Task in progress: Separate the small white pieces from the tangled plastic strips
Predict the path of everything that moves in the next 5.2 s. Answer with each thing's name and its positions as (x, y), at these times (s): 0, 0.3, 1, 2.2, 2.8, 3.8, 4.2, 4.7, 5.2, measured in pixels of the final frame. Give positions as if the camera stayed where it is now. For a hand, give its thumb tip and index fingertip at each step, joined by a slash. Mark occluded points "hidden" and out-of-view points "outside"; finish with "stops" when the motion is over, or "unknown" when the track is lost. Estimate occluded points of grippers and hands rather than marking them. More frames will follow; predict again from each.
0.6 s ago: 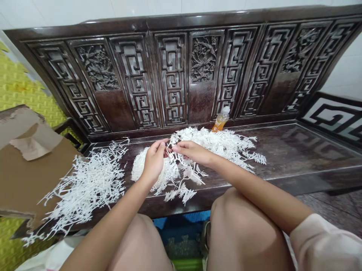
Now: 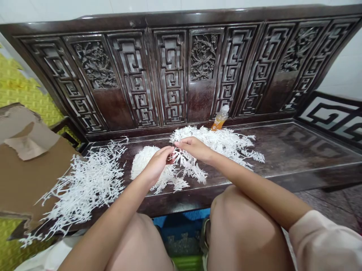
white branching plastic sprig: (185, 167) (189, 161) (190, 162) (190, 163) (202, 153) (187, 169) (189, 167) (191, 164) (192, 169)
left hand: (174, 148)/(175, 154) (177, 147)/(174, 157) (172, 148)/(174, 153) (177, 145)/(174, 157) (169, 145)/(168, 160) (179, 151)/(177, 161) (177, 151)/(180, 156) (178, 151)/(174, 159) (154, 157)/(154, 162)
right hand: (176, 142)/(181, 152) (177, 137)/(187, 147) (179, 136)/(182, 147) (179, 138)/(183, 148) (199, 128)/(199, 137) (176, 144)/(184, 152) (176, 144)/(183, 153) (179, 141)/(186, 149) (182, 154)/(183, 160)

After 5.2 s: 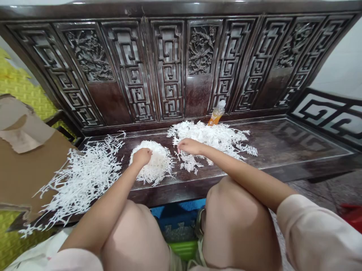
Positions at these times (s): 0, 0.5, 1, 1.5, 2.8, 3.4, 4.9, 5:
white branching plastic sprig: (188, 161) (186, 167) (182, 165) (186, 162) (182, 159) (194, 155) (183, 162) (183, 163)
left hand: (152, 151)/(152, 156) (167, 144)/(168, 140) (177, 156)/(173, 154) (176, 153)/(175, 149) (168, 142)/(166, 150) (168, 140)/(166, 151) (167, 141)/(166, 144) (165, 140)/(164, 143)
right hand: (179, 147)/(180, 153) (178, 156)/(182, 162) (177, 154)/(178, 160) (177, 148)/(178, 153) (171, 144)/(177, 150) (187, 134)/(189, 138) (176, 151)/(178, 156) (174, 149)/(177, 155)

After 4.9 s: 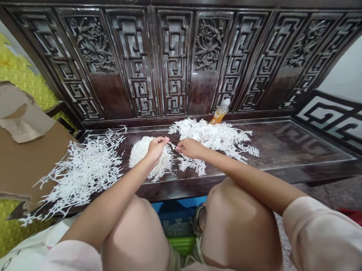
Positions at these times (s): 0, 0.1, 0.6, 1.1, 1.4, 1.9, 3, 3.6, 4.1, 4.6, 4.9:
white branching plastic sprig: (185, 160) (184, 160) (183, 159) (191, 164) (188, 159) (183, 156) (189, 153) (187, 156) (191, 155) (204, 151) (193, 151)
left hand: (170, 138)/(169, 141) (168, 136)/(166, 139) (166, 132)/(165, 136) (151, 146)/(150, 145) (150, 146)/(149, 144) (172, 136)/(180, 144) (184, 145)/(182, 152) (179, 144)/(176, 155) (182, 142)/(177, 151) (191, 150)/(184, 163) (156, 143)/(156, 148)
right hand: (178, 148)/(180, 153) (177, 146)/(179, 152) (176, 143)/(177, 144) (183, 152)/(183, 156) (179, 144)/(177, 149) (179, 132)/(174, 136) (182, 133)/(180, 136) (179, 135)/(180, 139) (185, 128)/(187, 131) (201, 125)/(201, 126) (186, 125)/(188, 129)

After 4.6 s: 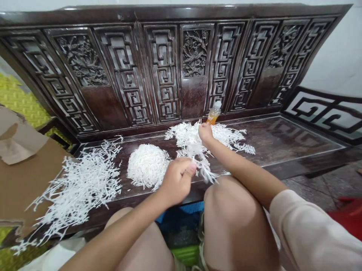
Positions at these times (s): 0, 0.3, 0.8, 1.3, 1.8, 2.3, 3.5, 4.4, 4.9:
white branching plastic sprig: (199, 154) (189, 155) (183, 162) (182, 161) (187, 159) (184, 160) stops
left hand: (186, 155)/(180, 169) (152, 149)/(152, 155) (162, 148)/(164, 154) (168, 148)/(165, 156) (165, 146)/(163, 155) (168, 146)/(165, 157) (170, 146)/(169, 150) (170, 142)/(168, 144) (171, 150)/(168, 149)
right hand: (195, 129)/(195, 130) (180, 130)/(182, 134) (165, 147)/(170, 149) (173, 146)/(178, 150) (173, 142)/(176, 148) (170, 146)/(170, 146) (172, 146)/(177, 150) (171, 141)/(175, 146) (173, 148)/(179, 151)

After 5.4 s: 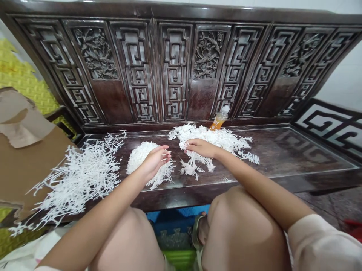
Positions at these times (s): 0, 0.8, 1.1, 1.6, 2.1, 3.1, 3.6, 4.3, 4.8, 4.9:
white branching plastic sprig: (194, 162) (186, 164) (185, 164) (187, 163) (185, 162) (187, 163) (199, 150) (189, 164) (185, 167) (185, 167)
left hand: (167, 152)/(168, 147) (175, 152)/(173, 152) (173, 153)/(173, 155) (175, 154)/(172, 158) (167, 152)/(169, 151) (175, 152)/(176, 156) (169, 150)/(169, 151) (174, 150)/(174, 154) (177, 152)/(175, 155) (176, 152)/(175, 155)
right hand: (186, 146)/(187, 152) (177, 153)/(183, 157) (178, 152)/(182, 155) (183, 146)/(187, 149) (178, 147)/(183, 154) (180, 152)/(185, 155) (195, 133)/(198, 141) (176, 149)/(182, 156) (177, 155)/(180, 159) (177, 155)/(180, 158)

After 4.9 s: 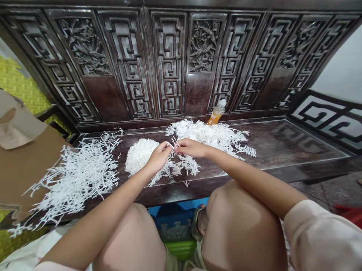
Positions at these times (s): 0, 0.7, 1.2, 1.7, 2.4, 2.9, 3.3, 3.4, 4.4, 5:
white branching plastic sprig: (182, 162) (181, 161) (190, 150) (184, 161) (182, 166) (183, 162) (180, 164) (180, 163) (172, 166) (172, 164)
left hand: (173, 147)/(172, 151) (171, 148)/(171, 152) (163, 146)/(162, 151) (169, 146)/(169, 150) (175, 149)/(173, 151) (171, 146)/(171, 147) (172, 146)/(171, 148) (170, 146)/(170, 149) (164, 146)/(165, 146) (166, 144)/(168, 147)
right hand: (174, 150)/(177, 154) (172, 150)/(175, 153) (189, 136)/(192, 139) (173, 146)/(177, 151) (173, 148)/(177, 152) (171, 145)/(173, 150) (172, 144)/(174, 151) (171, 144)/(174, 151) (162, 145)/(166, 151) (167, 145)/(169, 149)

